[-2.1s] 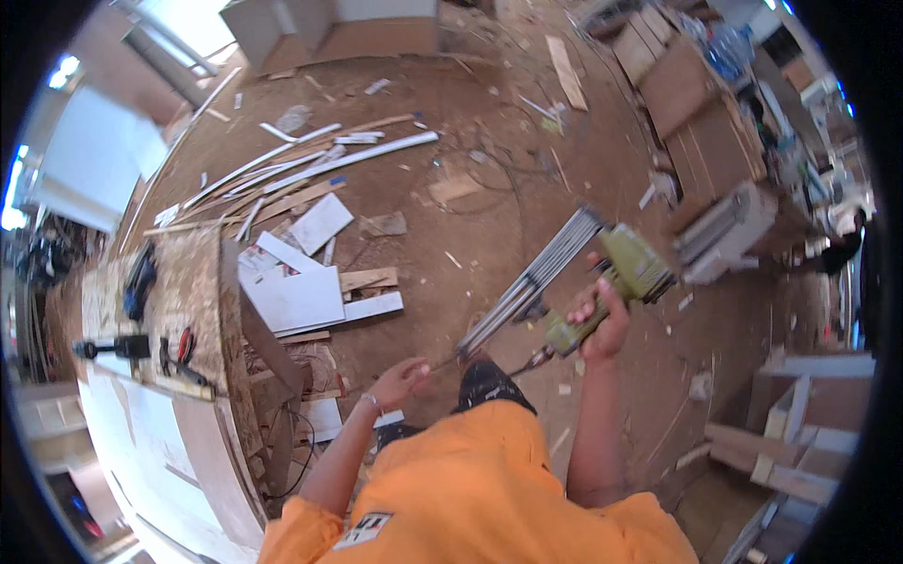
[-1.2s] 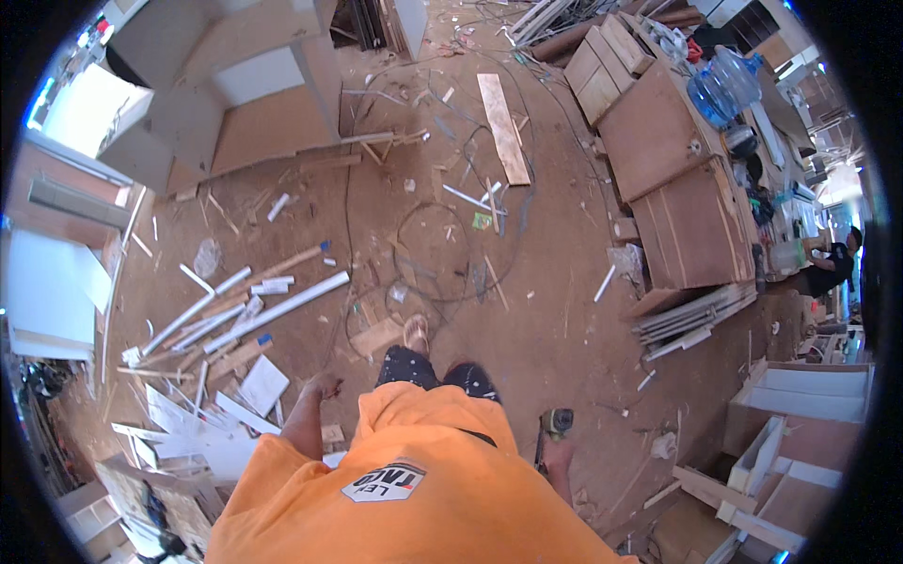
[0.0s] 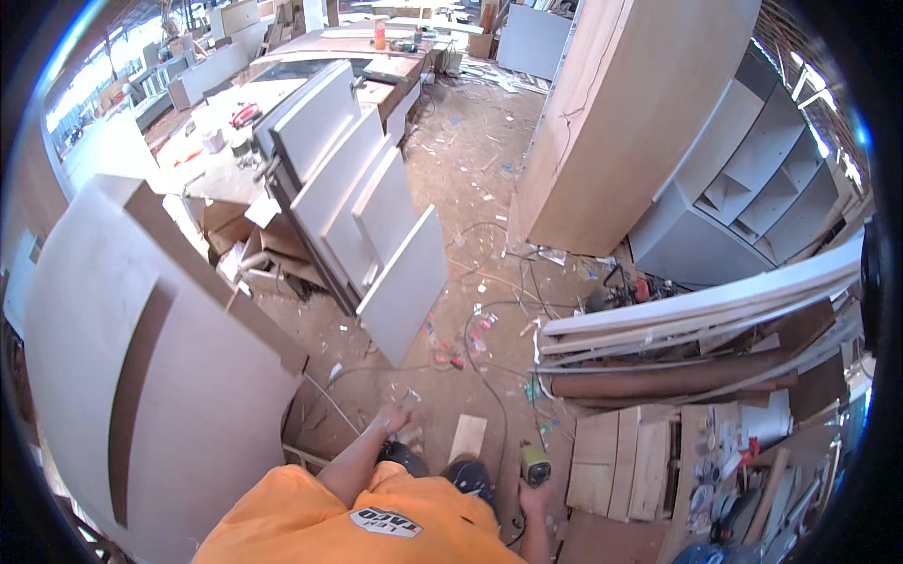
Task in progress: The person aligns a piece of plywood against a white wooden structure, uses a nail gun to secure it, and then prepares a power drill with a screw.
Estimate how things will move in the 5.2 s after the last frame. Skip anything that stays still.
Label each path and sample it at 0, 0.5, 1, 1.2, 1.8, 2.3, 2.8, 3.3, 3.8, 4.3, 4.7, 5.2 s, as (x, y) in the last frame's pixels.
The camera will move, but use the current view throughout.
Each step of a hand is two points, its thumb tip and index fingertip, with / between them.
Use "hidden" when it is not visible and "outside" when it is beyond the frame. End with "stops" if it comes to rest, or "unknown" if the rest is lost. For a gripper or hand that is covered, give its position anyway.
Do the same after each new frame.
green pneumatic nail gun: (535, 465) (544, 344) (552, 185) (545, 132) (471, 94) (452, 83) (455, 94) (440, 93) (424, 93) (438, 102) (433, 104) (449, 106)
left hand: (410, 411)/(409, 415) (390, 331)/(384, 332) (431, 273)/(425, 275) (454, 180)/(448, 189) (387, 119)/(391, 123) (339, 53)/(340, 56) (260, 76)/(256, 77) (246, 89)/(238, 93) (255, 89)/(244, 96) (255, 88)/(250, 95) (252, 87)/(256, 90) (254, 87)/(259, 89)
right hand: (519, 479)/(534, 473) (534, 350)/(536, 352) (546, 185)/(550, 188) (541, 135)/(544, 139) (465, 96)/(468, 98) (451, 87)/(452, 87) (446, 98)/(451, 99) (428, 93)/(438, 100) (421, 92)/(427, 97) (428, 104)/(435, 109) (426, 106)/(433, 110) (439, 107)/(446, 113)

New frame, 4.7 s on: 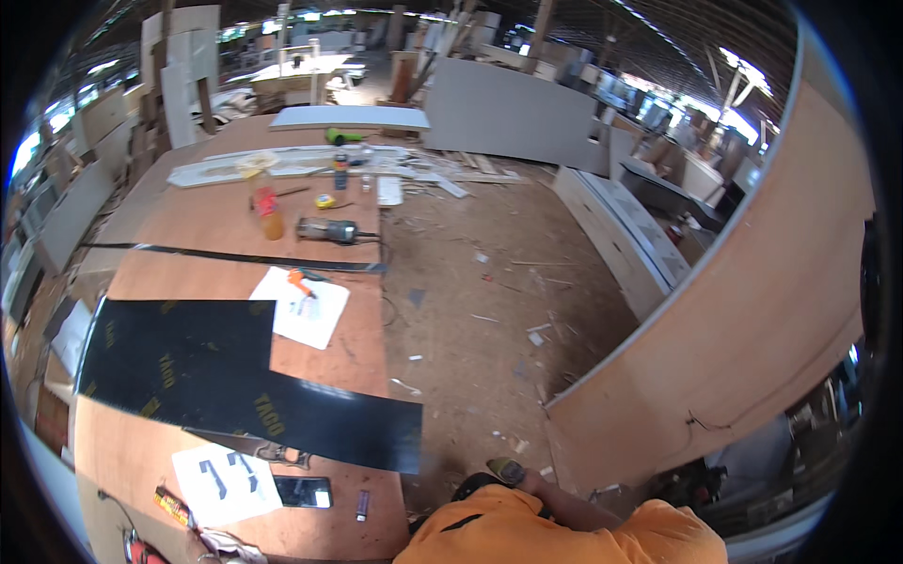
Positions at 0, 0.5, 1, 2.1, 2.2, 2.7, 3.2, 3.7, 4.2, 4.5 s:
green pneumatic nail gun: (506, 471) (536, 474) (565, 470) (551, 476) (548, 475) (550, 479) (546, 481) (540, 481) stops
left hand: (184, 516)/(193, 516) (193, 527)/(202, 526) (197, 518)/(199, 520) (179, 510)/(183, 510) (179, 509)/(183, 510) (188, 489)/(191, 489) (191, 477)/(193, 477) (195, 471)/(196, 472) (202, 456)/(202, 456) (204, 455)/(203, 455)
right hand: (505, 492)/(509, 480) (530, 492)/(531, 479) (548, 489)/(552, 478) (545, 494)/(550, 482) (544, 494)/(549, 482) (541, 496)/(545, 487) (536, 498)/(541, 489) stops

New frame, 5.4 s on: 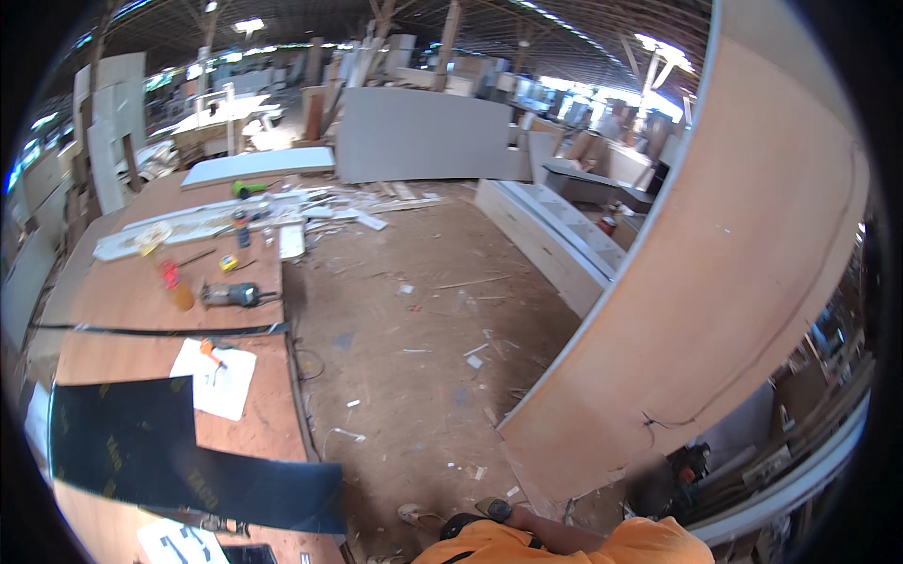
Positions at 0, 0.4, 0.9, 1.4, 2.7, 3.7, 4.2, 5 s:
green pneumatic nail gun: (495, 509) (493, 504) (479, 459) (465, 415) outside outside hidden hidden
silver strip of nails: hidden hidden (219, 545) (431, 498) outside outside hidden hidden
left hand: outside/(160, 563) outside (210, 562)/(211, 561) (430, 500)/(425, 510) outside outside unknown
right hand: (493, 523)/(500, 518) (498, 518)/(504, 511) (468, 461)/(473, 457) (452, 432)/(454, 429) outside outside unknown

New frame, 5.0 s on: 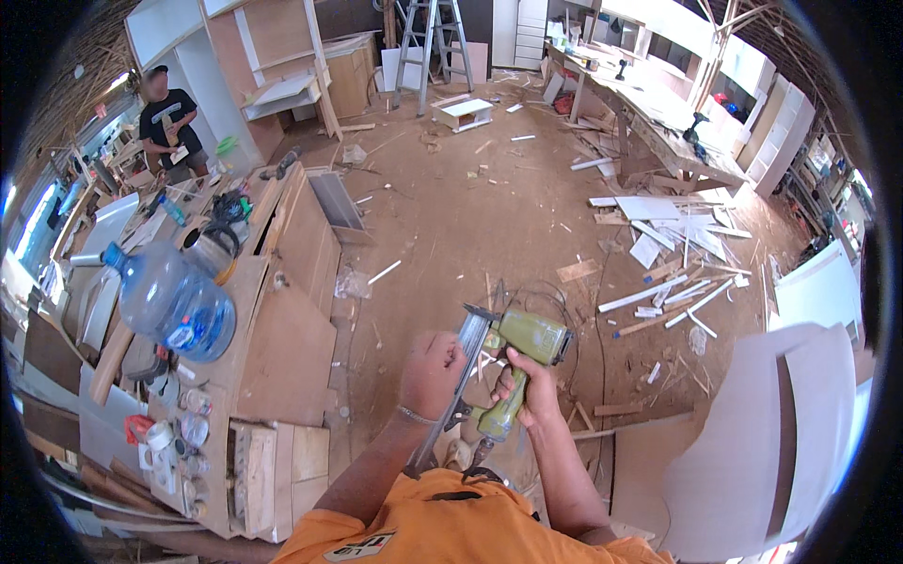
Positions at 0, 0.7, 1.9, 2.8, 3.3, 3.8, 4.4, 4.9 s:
green pneumatic nail gun: (511, 352) (519, 154) (553, 84) (588, 77) (610, 74) (645, 96) (678, 145) (671, 137)
left hand: (457, 349)/(452, 342) (488, 164)/(487, 157) (544, 94)/(537, 106) (535, 70)/(543, 76) (583, 65)/(591, 71) (622, 94)/(622, 99) (626, 97)/(624, 99) (630, 117)/(636, 116)
right hand: (510, 351)/(496, 356) (514, 163)/(507, 170) (555, 91)/(549, 94) (586, 83)/(581, 83) (606, 79)/(602, 79) (638, 97)/(641, 104) (670, 150)/(678, 150) (643, 125)/(648, 131)

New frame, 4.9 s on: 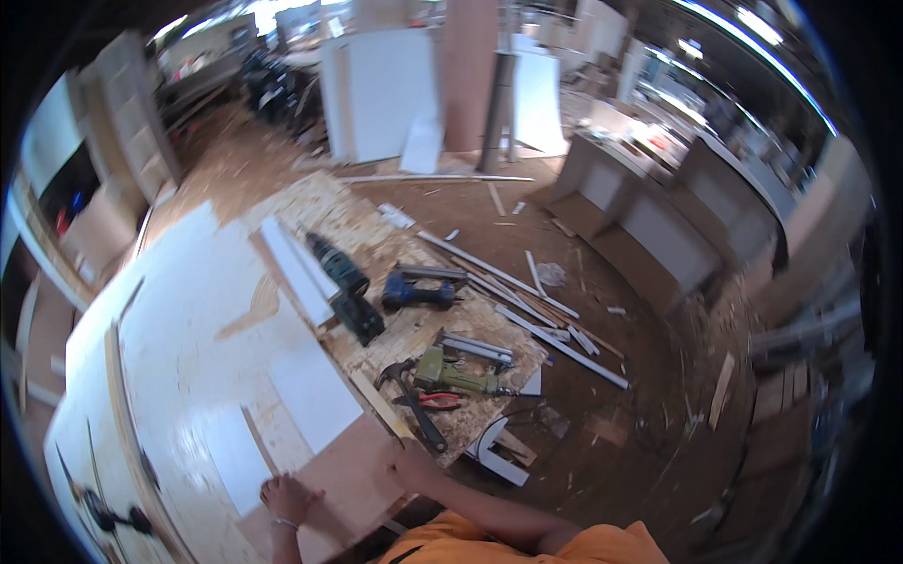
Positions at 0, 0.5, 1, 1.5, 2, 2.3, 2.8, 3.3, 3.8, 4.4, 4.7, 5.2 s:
brown plywood sheet: (336, 489) (358, 480) (358, 457) (357, 465) (341, 489) (335, 498) (329, 512) (320, 515) (326, 514) (325, 521) (310, 521) (294, 532)
white laminated board: (315, 398) (315, 398) (315, 398) (315, 398) (318, 396) (315, 400) (312, 405) (285, 412) (284, 401) (290, 415) (283, 421) (266, 433)
left hand: (319, 496)/(290, 477) (307, 449)/(287, 442) (347, 418)/(292, 398) (326, 413)/(308, 416) (340, 428)/(327, 439) (335, 426)/(318, 437) (337, 435)/(321, 437) (327, 426)/(342, 440) (336, 408)/(324, 421) (326, 421)/(325, 426) (322, 441)/(322, 443) (323, 459)/(324, 451)
right hand: (391, 463)/(397, 443) (381, 447)/(395, 449) (388, 465)/(389, 459) (377, 452)/(387, 445) (382, 454)/(391, 443) (385, 454)/(392, 447) (385, 463)/(387, 459) (359, 468)/(368, 458) (352, 474)/(366, 460) (358, 476)/(373, 464) (363, 476)/(376, 462) (370, 472)/(383, 464)

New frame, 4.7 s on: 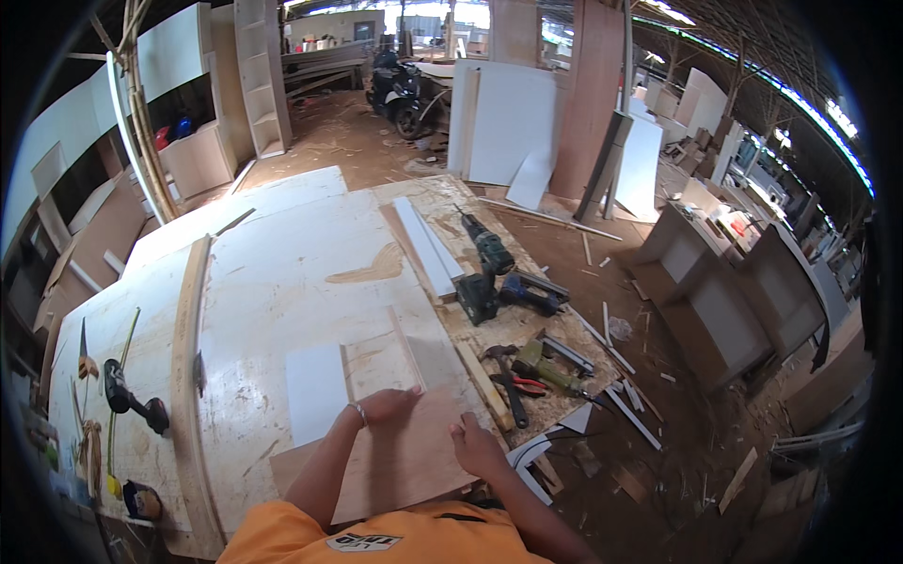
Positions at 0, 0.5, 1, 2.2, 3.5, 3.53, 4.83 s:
brown plywood sheet: (388, 458) (373, 464) (374, 458) (411, 458) (404, 453) (405, 452) (380, 463)
short pale wooden strip: (484, 384) (484, 384) (484, 384) (484, 384) (480, 374) (477, 376) (523, 443)
left hand: (421, 391)/(411, 399) (426, 403)/(419, 401) (448, 396)/(428, 403) (443, 387)/(423, 393) (439, 389)/(421, 392) (440, 389)/(421, 392) (451, 391)/(433, 401)
right hand: (456, 427)/(466, 421) (463, 426)/(472, 424) (471, 420)/(478, 423) (453, 479)/(458, 459) (490, 415)/(494, 403) (489, 415)/(494, 403) (485, 423)/(490, 431)

